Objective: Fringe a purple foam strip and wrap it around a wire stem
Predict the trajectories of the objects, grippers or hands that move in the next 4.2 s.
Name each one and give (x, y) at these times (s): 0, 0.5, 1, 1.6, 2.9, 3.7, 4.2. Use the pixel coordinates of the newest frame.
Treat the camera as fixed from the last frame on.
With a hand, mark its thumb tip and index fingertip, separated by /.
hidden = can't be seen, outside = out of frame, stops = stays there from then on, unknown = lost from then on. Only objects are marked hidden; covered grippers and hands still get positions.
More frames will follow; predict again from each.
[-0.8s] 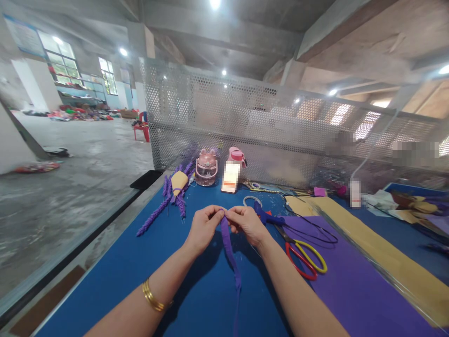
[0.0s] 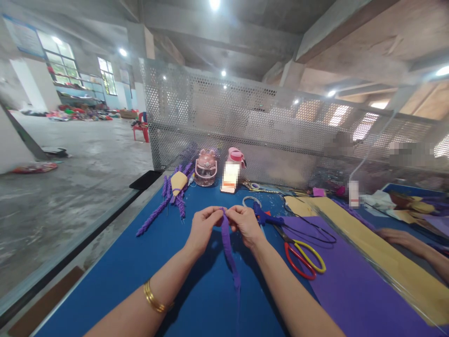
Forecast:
left hand: (225, 212)/(228, 211) (228, 213)/(225, 216) (228, 212)/(226, 218) (227, 213)/(224, 216) stops

